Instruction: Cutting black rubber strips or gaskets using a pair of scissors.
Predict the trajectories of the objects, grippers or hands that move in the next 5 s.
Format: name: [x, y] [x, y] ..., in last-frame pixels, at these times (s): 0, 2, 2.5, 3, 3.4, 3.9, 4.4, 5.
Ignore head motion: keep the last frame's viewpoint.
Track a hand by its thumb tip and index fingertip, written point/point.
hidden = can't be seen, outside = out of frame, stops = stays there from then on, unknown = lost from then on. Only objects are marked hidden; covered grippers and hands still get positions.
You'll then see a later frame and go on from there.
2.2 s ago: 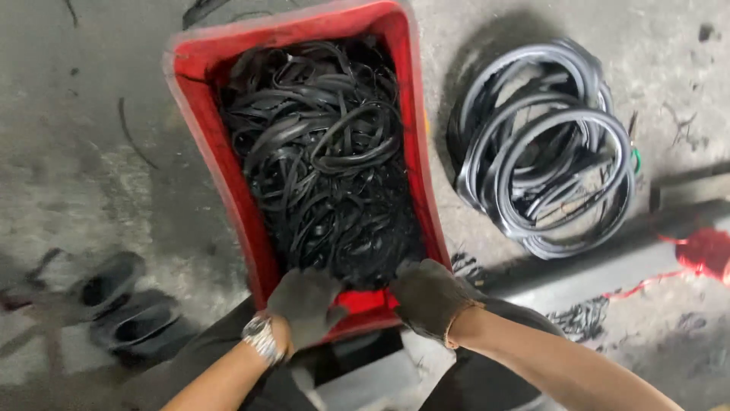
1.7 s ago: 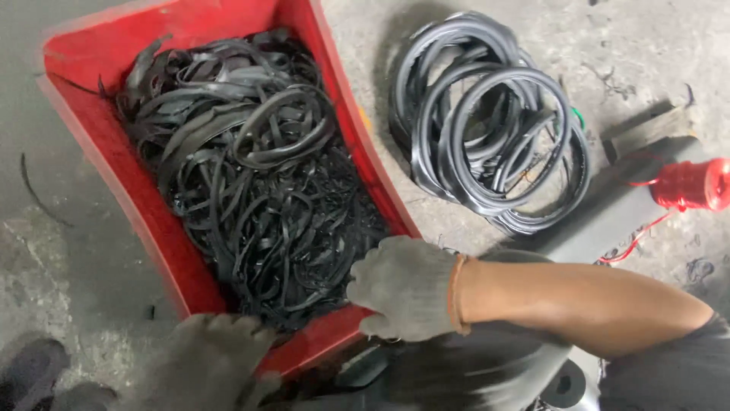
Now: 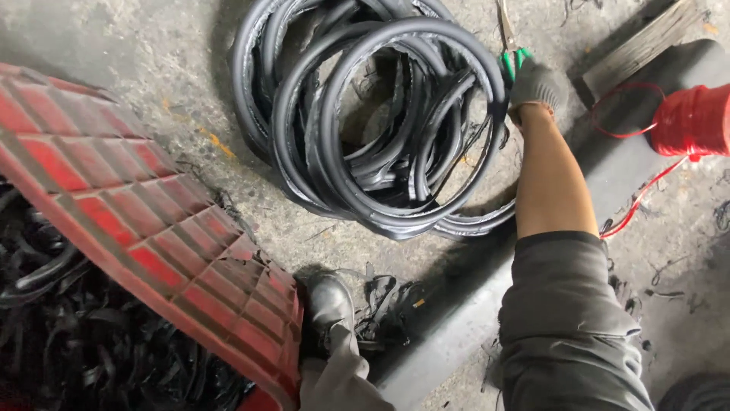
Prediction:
green-handled scissors: [510, 48] outside outside hidden hidden hidden hidden hidden
black rubber ring gasket: [411, 120] [401, 68] [253, 35] hidden [8, 200] [49, 225] [85, 185] [74, 190]
right hand: [517, 67]/[524, 73] [411, 4]/outside unknown

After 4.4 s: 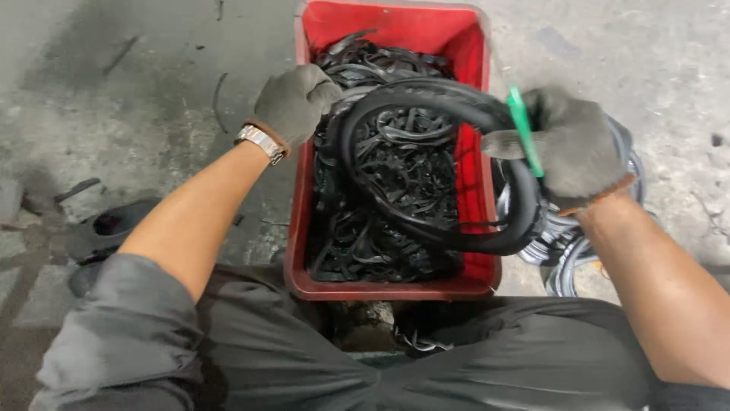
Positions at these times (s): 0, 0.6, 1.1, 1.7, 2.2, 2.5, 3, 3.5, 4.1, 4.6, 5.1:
green-handled scissors: [517, 108] [526, 94] [527, 95] [496, 98] [362, 195] stops
black rubber ring gasket: [436, 169] [446, 170] [453, 170] [392, 167] [407, 222] [413, 220] [424, 224] [414, 216] [405, 215] [416, 209] [435, 198]
left hand: [334, 90]/[325, 95] [364, 109]/[373, 103] [346, 133]/[350, 123] [335, 97]/[321, 75] [379, 180]/[378, 146] [397, 186]/[400, 150] [419, 196]/[414, 186] [416, 110]/[401, 111] [401, 99]/[369, 124] [332, 40]/[326, 80] [382, 106]/[388, 81]
right hand: [486, 148]/[508, 123] [504, 159]/[525, 120] [512, 154]/[536, 114] [504, 110]/[480, 125] [452, 168]/[454, 182] [417, 235]/[434, 232] [414, 233]/[433, 232] [410, 213]/[427, 219] [409, 224]/[422, 227] [448, 232]/[454, 228] [471, 236]/[471, 224]

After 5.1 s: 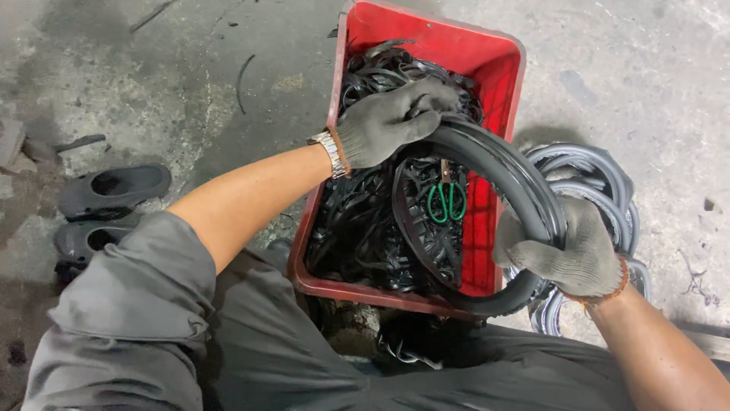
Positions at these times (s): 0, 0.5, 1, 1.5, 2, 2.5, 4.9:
black rubber ring gasket: [477, 215] [451, 211] [454, 227] [536, 202] [533, 188] [450, 225] [566, 163]
left hand: [438, 118]/[446, 95] [535, 170]/[507, 154] [437, 57]/[411, 55] [403, 93]/[386, 95] [441, 97]/[438, 102] [510, 196]/[476, 185] [447, 168]/[412, 155]
right hand: [510, 256]/[508, 245] [458, 242]/[470, 239] [463, 244]/[479, 250] [628, 267]/[603, 229] [630, 242]/[608, 226] [477, 240]/[466, 230] [707, 220]/[676, 229]

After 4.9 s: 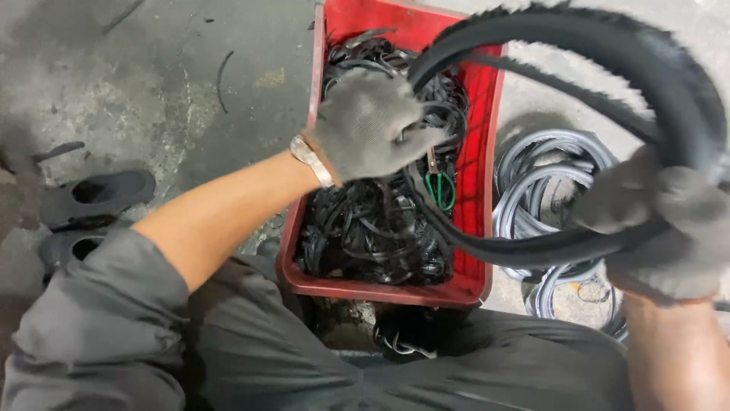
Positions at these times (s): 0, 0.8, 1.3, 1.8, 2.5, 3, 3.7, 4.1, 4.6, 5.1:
black rubber ring gasket: [559, 137] hidden hidden hidden [570, 152] [573, 166] [449, 207] [553, 175] [572, 156] [524, 174]
thin black rubber trim strip: [547, 86] [397, 189] [393, 170] [445, 205] [449, 203] [450, 204] [402, 220] [384, 163] [443, 155] [389, 158]
left hand: [434, 146]/[398, 133] [338, 172]/[349, 171] [322, 128]/[319, 124] [408, 231]/[385, 215] [438, 104]/[411, 127] [437, 101]/[387, 95] [431, 127]/[403, 138] [327, 176]/[323, 172] [405, 180]/[400, 169] [383, 193]/[382, 184]

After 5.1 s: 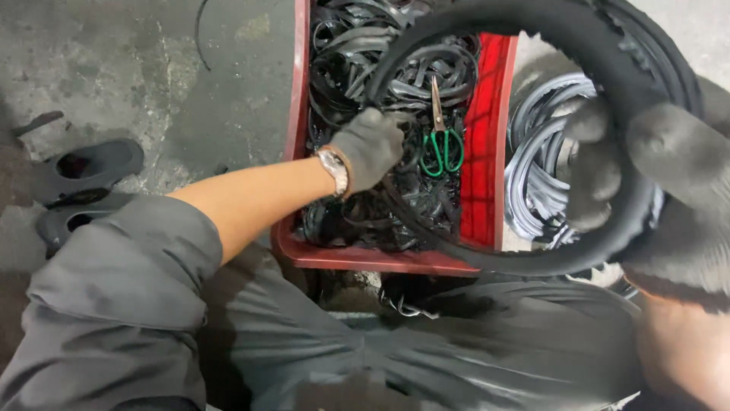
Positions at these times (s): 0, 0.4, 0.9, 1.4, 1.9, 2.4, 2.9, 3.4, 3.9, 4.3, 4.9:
red plastic bin of rubber scraps: [399, 120] [399, 120] [399, 120] [399, 120] [399, 120] [399, 120] [399, 120] [399, 120] [399, 120] [399, 120] [426, 79]
black rubber ring gasket: [527, 131] [413, 134] [466, 117] [471, 159] [466, 143] [481, 137] [449, 140] [467, 119] [461, 103] [483, 109] [488, 101]
thin black rubber trim strip: [382, 120] [374, 118] [362, 48] [374, 100] [383, 139] [392, 141] [361, 120] [374, 117] [394, 113] [405, 111] [396, 117]
left hand: [377, 158]/[376, 149] [385, 118]/[360, 122] [345, 43]/[342, 71] [432, 151]/[393, 157] [412, 185]/[395, 180] [411, 187]/[401, 183] [342, 77]/[333, 78] [345, 83]/[330, 81] [351, 120]/[326, 103] [355, 102]/[343, 91] [347, 112]/[330, 91]
right hand: outside/[648, 103] [469, 170]/[462, 155] [549, 94]/[545, 92] [524, 125]/[545, 124] [433, 209]/[451, 184] [416, 229]/[434, 222] [418, 247]/[428, 243] [425, 226]/[448, 221] [429, 209]/[449, 205] [547, 136]/[582, 137] [576, 118]/[593, 125]

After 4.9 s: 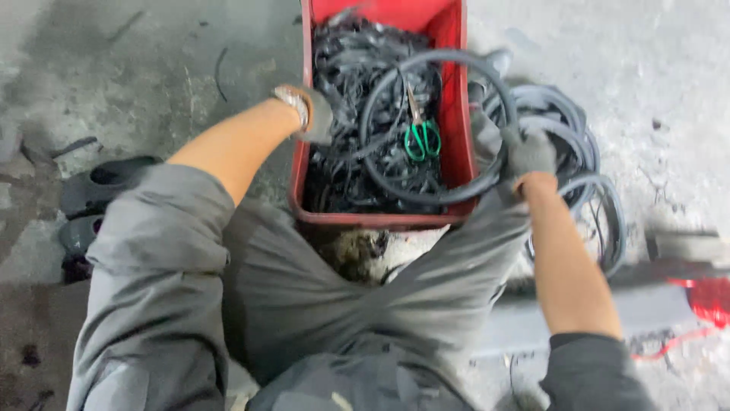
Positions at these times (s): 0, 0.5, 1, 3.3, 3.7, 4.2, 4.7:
green-handled scissors: [417, 121] [417, 121] [417, 121] [417, 121] [417, 121] [413, 123] [451, 128]
black rubber ring gasket: [439, 128] [453, 110] [527, 71] hidden [376, 56] [348, 61] outside
thin black rubber trim strip: [367, 143] [389, 95] hidden hidden hidden hidden hidden
left hand: [328, 140]/[314, 126] [377, 135]/[357, 124] [403, 173]/[388, 171] [388, 63]/[383, 87] [376, 12]/[410, 35] [303, 32]/[338, 36] outside
right hand: [506, 134]/[521, 139] [517, 121]/[517, 121] [580, 89]/[576, 71] unknown

